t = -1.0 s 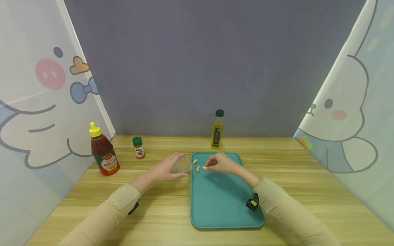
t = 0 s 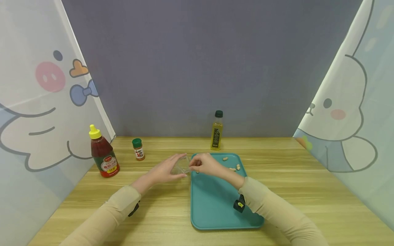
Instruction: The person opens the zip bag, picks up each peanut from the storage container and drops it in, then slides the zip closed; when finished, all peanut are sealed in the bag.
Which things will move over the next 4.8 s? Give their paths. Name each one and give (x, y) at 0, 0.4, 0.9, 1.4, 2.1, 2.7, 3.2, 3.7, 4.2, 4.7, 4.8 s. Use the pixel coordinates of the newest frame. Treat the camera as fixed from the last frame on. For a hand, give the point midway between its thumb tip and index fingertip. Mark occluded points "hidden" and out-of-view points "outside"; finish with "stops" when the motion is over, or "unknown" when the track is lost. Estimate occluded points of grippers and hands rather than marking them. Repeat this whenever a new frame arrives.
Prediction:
peanut in shell: (232, 169) (232, 169) (232, 169) (232, 169) (231, 170) (229, 174) (229, 174) (228, 171) (216, 166) (199, 165) (196, 165)
right hand: (188, 171) (188, 171) (200, 169) (219, 167) (230, 174) (229, 176) (232, 179) (230, 175) (218, 171) (200, 169) (197, 170)

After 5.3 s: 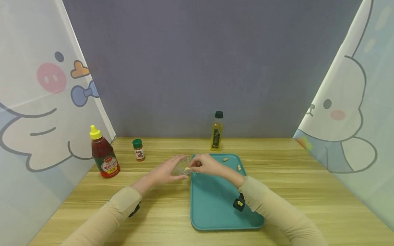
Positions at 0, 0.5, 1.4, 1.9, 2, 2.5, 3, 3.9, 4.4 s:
peanut in shell: (239, 167) (239, 167) (239, 167) (239, 167) (239, 167) (239, 167) (238, 170) (231, 173) (231, 172)
right hand: (188, 173) (188, 172) (204, 167) (222, 165) (225, 164) (234, 168) (236, 173) (233, 177) (233, 176)

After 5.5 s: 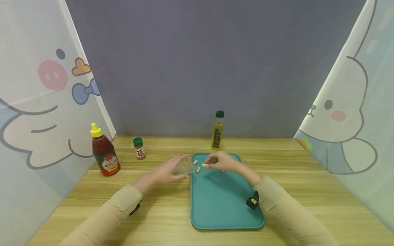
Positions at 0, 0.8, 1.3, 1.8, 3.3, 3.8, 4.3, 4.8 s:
peanut in shell: (204, 165) (189, 168) hidden hidden hidden hidden hidden hidden
right hand: (205, 170) (189, 172) (191, 171) (195, 168) (198, 177) (201, 179) (202, 179) (195, 173)

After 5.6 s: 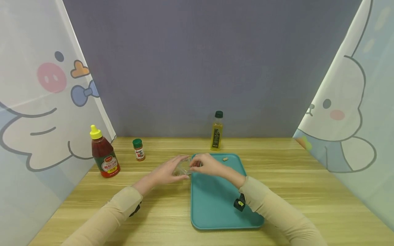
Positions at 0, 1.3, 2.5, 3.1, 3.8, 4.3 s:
peanut in shell: hidden (222, 170) (219, 171) (216, 173) (211, 167) (196, 165)
right hand: (189, 172) (211, 167) (220, 176) (217, 177) (211, 171) (196, 170)

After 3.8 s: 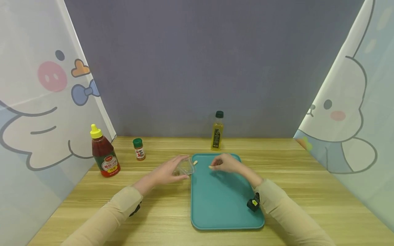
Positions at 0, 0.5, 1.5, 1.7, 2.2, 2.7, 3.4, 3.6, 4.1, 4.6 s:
peanut in shell: (211, 167) (197, 165) hidden hidden hidden hidden hidden hidden hidden hidden
right hand: (211, 171) (196, 170) (194, 170) (202, 165) (220, 158) (226, 162) (227, 165) (228, 167) (229, 169) (221, 165)

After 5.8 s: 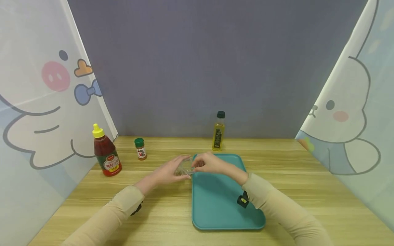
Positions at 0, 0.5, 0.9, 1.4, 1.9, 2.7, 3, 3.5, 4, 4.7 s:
peanut in shell: (196, 163) (196, 163) (196, 163) (197, 162) (197, 164) (201, 169) (203, 168) (196, 166) hidden hidden
right hand: (191, 173) (192, 169) (194, 163) (195, 163) (196, 167) (201, 173) (201, 172) (196, 170) (189, 172) (190, 177)

